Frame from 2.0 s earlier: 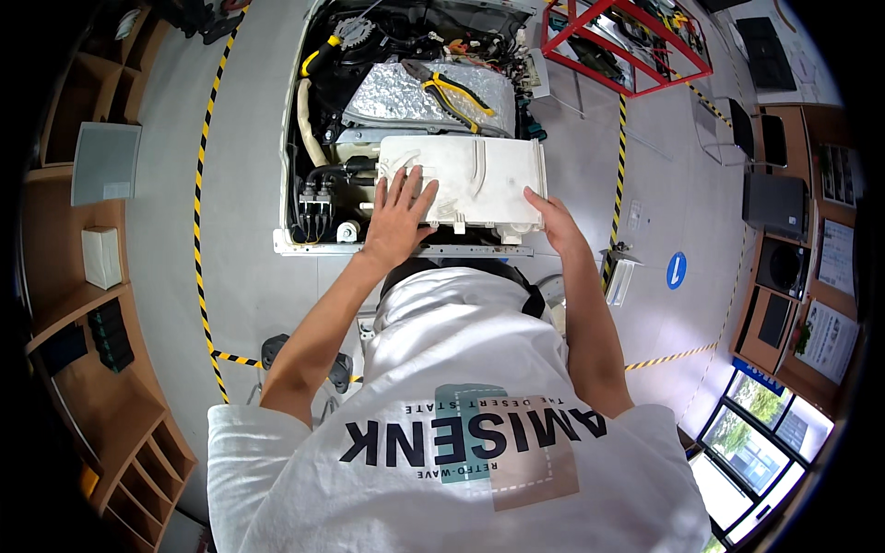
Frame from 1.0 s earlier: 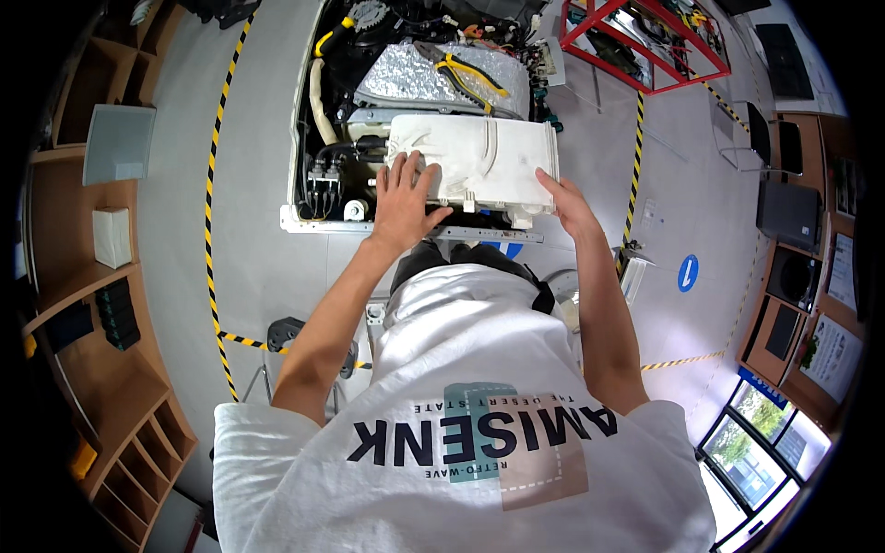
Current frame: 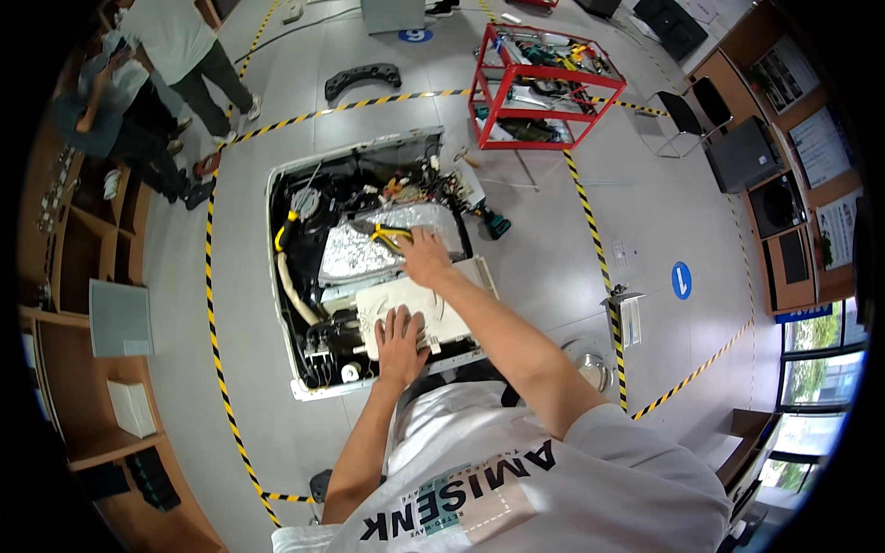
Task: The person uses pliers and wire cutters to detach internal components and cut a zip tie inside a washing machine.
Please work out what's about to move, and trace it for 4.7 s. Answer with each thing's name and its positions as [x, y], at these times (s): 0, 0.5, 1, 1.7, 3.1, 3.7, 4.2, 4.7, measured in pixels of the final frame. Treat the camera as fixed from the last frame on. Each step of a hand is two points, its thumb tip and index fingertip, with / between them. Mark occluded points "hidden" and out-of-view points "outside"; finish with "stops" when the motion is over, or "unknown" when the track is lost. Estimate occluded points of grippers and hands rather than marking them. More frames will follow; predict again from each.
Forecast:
yellow and black pliers: [384, 234] [384, 234] [529, 260] [565, 309] [500, 312] [507, 313] [508, 310] [512, 317]
left hand: [425, 352]/[418, 315] [414, 329]/[403, 317] [492, 337]/[482, 339] [551, 327]/[544, 324] [503, 308]/[486, 323] [509, 330]/[509, 339] [493, 299]/[484, 306] [494, 299]/[483, 313]
right hand: [403, 265]/[403, 239] [391, 264]/[385, 232] [527, 281]/[506, 273] [567, 311]/[558, 314] [511, 312]/[496, 317] [513, 313]/[501, 319] [515, 311]/[501, 317] [517, 318]/[503, 325]

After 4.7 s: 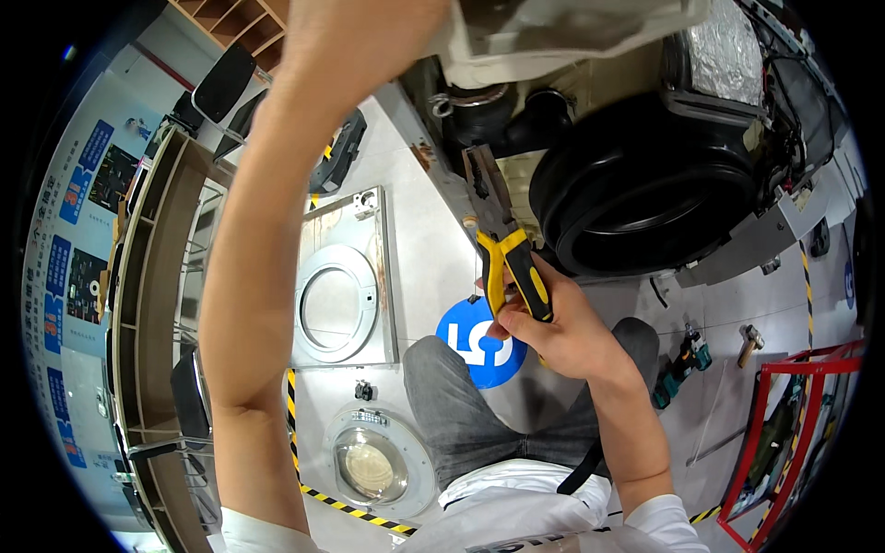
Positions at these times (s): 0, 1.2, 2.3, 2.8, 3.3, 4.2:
white plastic detergent dispenser housing: [560, 35] outside outside outside outside outside
yellow and black pliers: [503, 242] [470, 204] [430, 226] [432, 212] [427, 209] [427, 206]
right hand: [502, 315]/[494, 280] [446, 281]/[457, 179] [360, 268]/[406, 187] [353, 252]/[411, 169] [351, 240]/[393, 170] [360, 225]/[400, 167]

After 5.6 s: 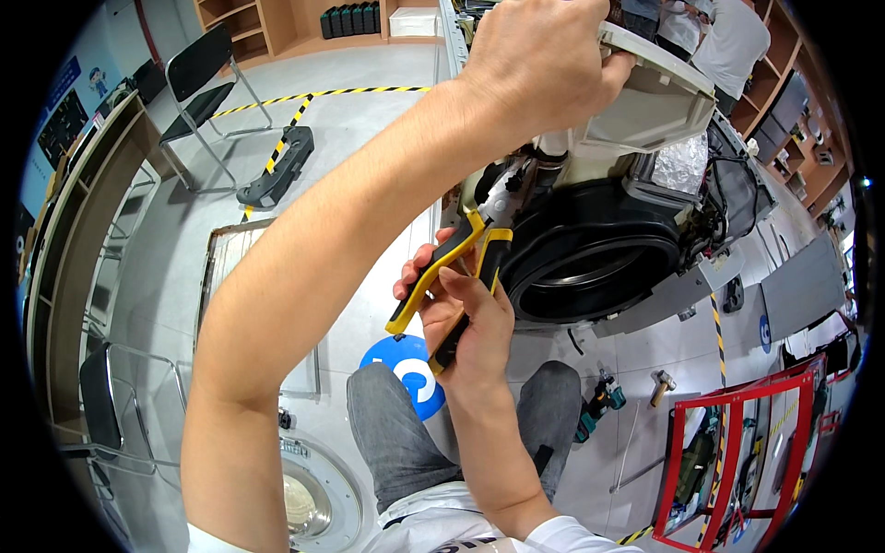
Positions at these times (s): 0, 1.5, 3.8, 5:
white plastic detergent dispenser housing: [640, 94] [573, 91] stops
yellow and black pliers: [474, 249] [577, 259] [543, 482] [543, 482]
left hand: [641, 81]/[605, 41] [481, 126]/[446, 80] [432, 119]/[426, 81] [646, 419]/[628, 359]
right hand: [449, 272]/[442, 235] [555, 292]/[545, 252] [562, 499]/[562, 504] unknown

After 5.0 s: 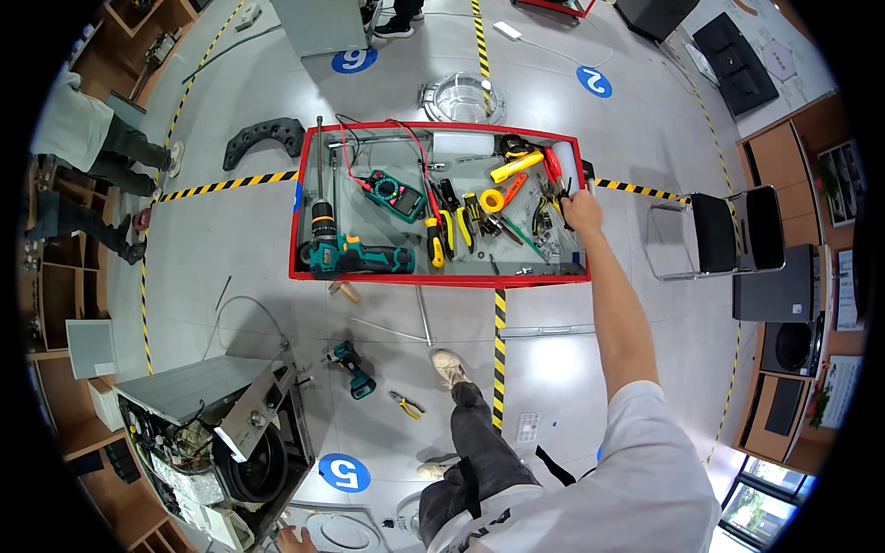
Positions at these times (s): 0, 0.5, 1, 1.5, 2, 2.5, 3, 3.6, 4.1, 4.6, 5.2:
red-handled hose clamp pliers: [557, 177] [519, 251] outside outside outside outside outside outside outside outside [284, 536]
left hand: [298, 534]/[284, 530] [352, 525]/[332, 515] outside outside outside outside outside outside outside outside [245, 538]/[227, 539]
right hand: [562, 198]/[572, 204] [531, 257]/[536, 263] outside outside outside outside outside outside outside outside [312, 533]/[308, 532]

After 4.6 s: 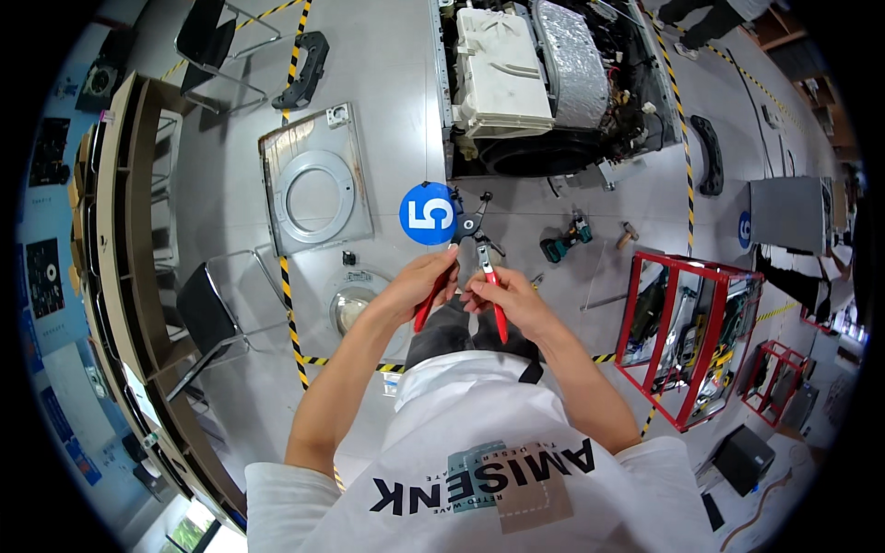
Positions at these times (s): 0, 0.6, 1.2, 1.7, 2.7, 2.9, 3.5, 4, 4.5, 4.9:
white plastic detergent dispenser housing: [501, 72] [507, 92] [514, 94] [512, 93] [535, 87] [538, 86] stops
red-handled hose clamp pliers: [466, 256] [490, 204] [476, 174] [473, 171] [466, 153] stops
left hand: [451, 243]/[451, 278] [479, 127]/[461, 85] [496, 122]/[483, 77] [498, 112]/[489, 71] [545, 114]/[517, 91] stops
right hand: [475, 284]/[467, 289] [495, 241]/[493, 233] [479, 206]/[477, 196] [475, 202]/[469, 172] [462, 187]/[463, 177] [464, 179]/[465, 171] [457, 173]/[462, 150] [453, 168]/[456, 143] [453, 162]/[454, 153] [454, 156]/[457, 156]

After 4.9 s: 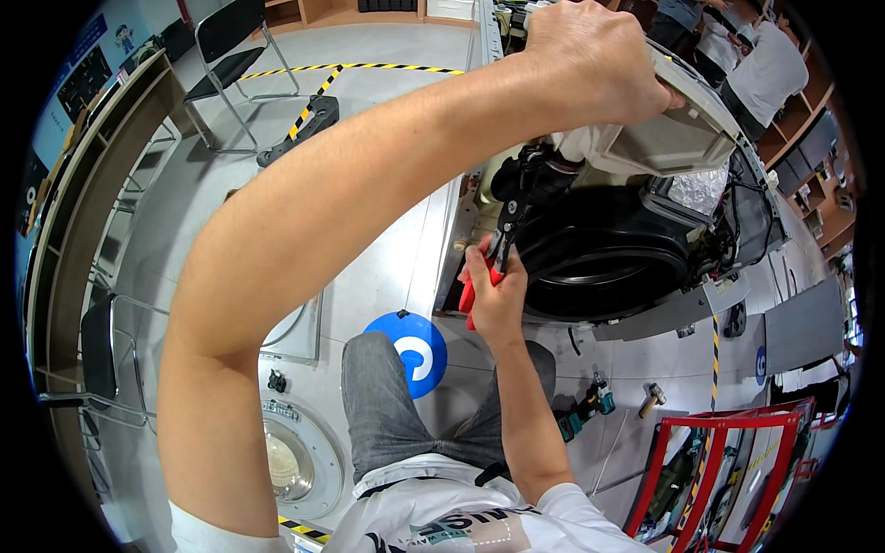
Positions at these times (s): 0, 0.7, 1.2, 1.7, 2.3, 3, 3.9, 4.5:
red-handled hose clamp pliers: [501, 238] [498, 241] [525, 255] [556, 250] [573, 254] [578, 263] [536, 262] [512, 260]
black rubber hose with metal clamp: [549, 174] [540, 180] [539, 182] [531, 180] [535, 176] [536, 180] [534, 175] [545, 174]
left hand: [688, 123]/[627, 97] [658, 113]/[601, 72] [658, 118]/[609, 68] [656, 106]/[593, 69] [693, 124]/[630, 97] [692, 120]/[614, 88] [680, 133]/[616, 66] [654, 129]/[608, 56]
right hand: [468, 248]/[472, 250] [467, 249]/[470, 257] [500, 274]/[504, 279] [548, 279]/[543, 281] [575, 286]/[563, 290] [596, 300]/[551, 291] [537, 296]/[508, 288] [503, 293]/[480, 288]

